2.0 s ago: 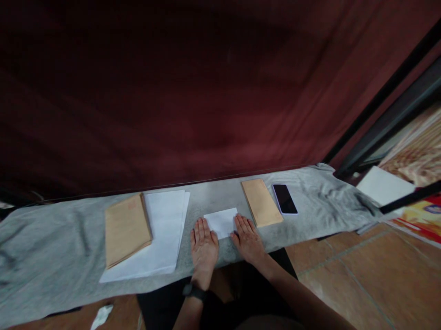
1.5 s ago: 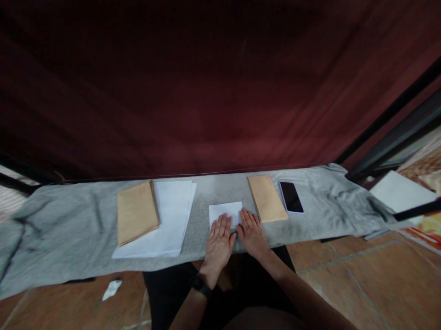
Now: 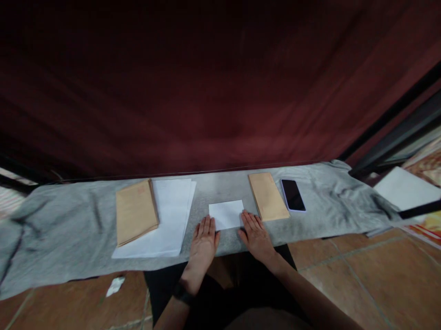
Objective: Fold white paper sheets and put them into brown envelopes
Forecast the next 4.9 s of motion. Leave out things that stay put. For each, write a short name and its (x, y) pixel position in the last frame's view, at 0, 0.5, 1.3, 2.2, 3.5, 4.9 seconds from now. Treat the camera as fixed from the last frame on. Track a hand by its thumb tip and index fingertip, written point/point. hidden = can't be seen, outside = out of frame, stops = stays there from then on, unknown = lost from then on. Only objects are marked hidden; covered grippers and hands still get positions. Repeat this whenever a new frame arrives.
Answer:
left hand: (216, 233)/(214, 220) (212, 229)/(219, 224) (211, 214)/(209, 207) (210, 219)/(211, 210) (223, 235)/(215, 218) (225, 226)/(222, 209)
right hand: (241, 231)/(241, 215) (243, 228)/(240, 215) (245, 207)/(241, 204) (231, 224)/(228, 212) (236, 238)/(234, 221) (231, 221)/(230, 208)

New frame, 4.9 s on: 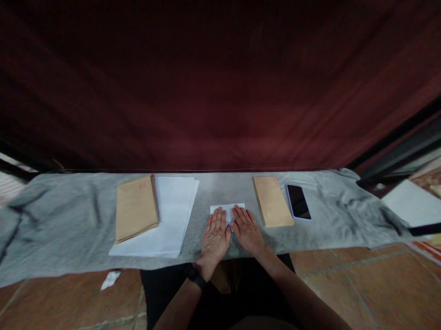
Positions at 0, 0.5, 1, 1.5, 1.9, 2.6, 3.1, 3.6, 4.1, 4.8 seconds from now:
folded white paper sheet: (228, 214) (227, 216) (227, 219) (230, 213) (230, 201) (226, 218) (226, 218) (227, 217) stops
brown envelope: (136, 208) (136, 208) (136, 208) (136, 208) (136, 208) (136, 208) (136, 205) (135, 205) (127, 208) (183, 203)
left hand: (226, 229)/(225, 211) (221, 225)/(217, 210) (214, 215)/(216, 204) (212, 208)/(216, 205) (213, 212)/(220, 207) (214, 237)/(224, 226) (138, 221)/(109, 221) (136, 223)/(112, 220) (124, 222)/(115, 227) (189, 212)/(184, 211)
right hand: (233, 224)/(232, 211) (234, 223)/(233, 210) (237, 212)/(231, 203) (239, 202)/(234, 202) (242, 204)/(238, 205) (232, 231)/(227, 219) (228, 233)/(224, 219) stops

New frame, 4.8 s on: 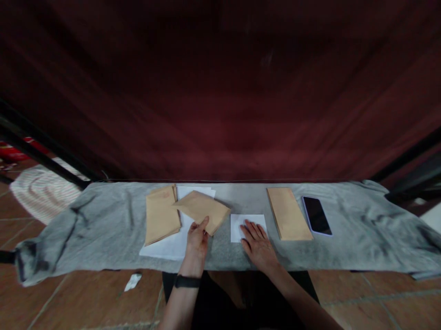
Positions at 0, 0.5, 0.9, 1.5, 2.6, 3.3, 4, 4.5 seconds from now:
brown envelope: (202, 211) (211, 209) (159, 214) (163, 213) (227, 178) (228, 191) (233, 204) (245, 252)
left hand: (208, 220)/(203, 218) (206, 220)/(200, 220) (155, 226)/(147, 228) (159, 230)/(152, 230) (213, 224)/(218, 203) (221, 224)/(217, 205) (231, 230)/(218, 217) (241, 258)/(239, 236)
right hand: (244, 241)/(241, 227) (244, 241)/(241, 227) (244, 242)/(241, 228) (245, 243)/(242, 228) (234, 225)/(223, 225) (234, 226)/(234, 227) (245, 220)/(244, 221) (271, 263)/(260, 263)

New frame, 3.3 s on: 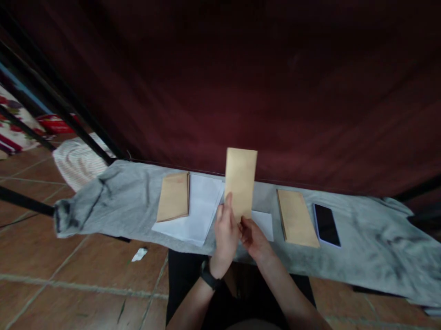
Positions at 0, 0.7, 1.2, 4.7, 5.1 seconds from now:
brown envelope: (240, 183) (244, 197) (252, 242) (232, 236) (222, 239)
left hand: (230, 213)/(230, 195) (240, 221)/(227, 206) (246, 248)/(249, 225) (218, 245)/(220, 222) (207, 250)/(209, 229)
right hand: (242, 218)/(242, 219) (254, 214)/(253, 214) (277, 256)/(266, 254) (267, 226)/(271, 217) (266, 226)/(268, 221)

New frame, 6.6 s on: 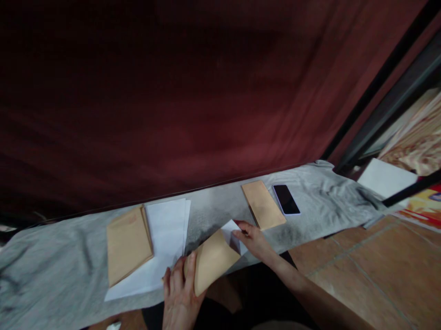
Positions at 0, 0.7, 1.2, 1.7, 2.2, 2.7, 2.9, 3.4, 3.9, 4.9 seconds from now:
brown envelope: (209, 261) (214, 257) (215, 255) (211, 237) (215, 224) (217, 224) (218, 223) (217, 227) (215, 220) (217, 220)
left hand: (199, 277)/(192, 256) (204, 272)/(198, 251) (206, 271)/(197, 250) (203, 264)/(185, 247) (226, 243)/(220, 237) (217, 241)/(207, 227) (213, 232)/(208, 220) (220, 210)/(219, 200) (228, 238)/(229, 222) (217, 255)/(222, 242)
right hand: (234, 232)/(232, 235) (232, 243)/(233, 249) (236, 241)/(234, 237) (239, 233)/(238, 235) (236, 239)/(235, 231) (239, 240)/(231, 229) (235, 243)/(229, 232) (235, 243)/(227, 234) (236, 243)/(228, 233) (240, 241)/(232, 238)

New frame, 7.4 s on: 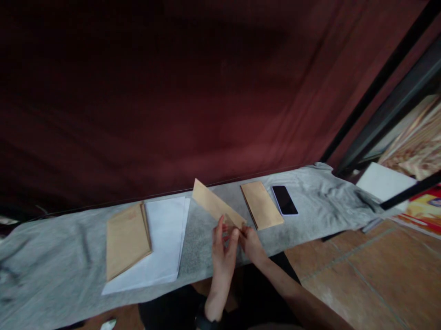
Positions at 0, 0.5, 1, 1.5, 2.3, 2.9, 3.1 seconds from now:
brown envelope: (218, 207) (221, 215) (219, 222) stops
left hand: (231, 232)/(221, 220) (221, 241)/(222, 245) (211, 249)/(213, 253) (234, 218)/(230, 206) (230, 251)/(228, 234) (231, 270)/(226, 247) (230, 267)/(223, 248)

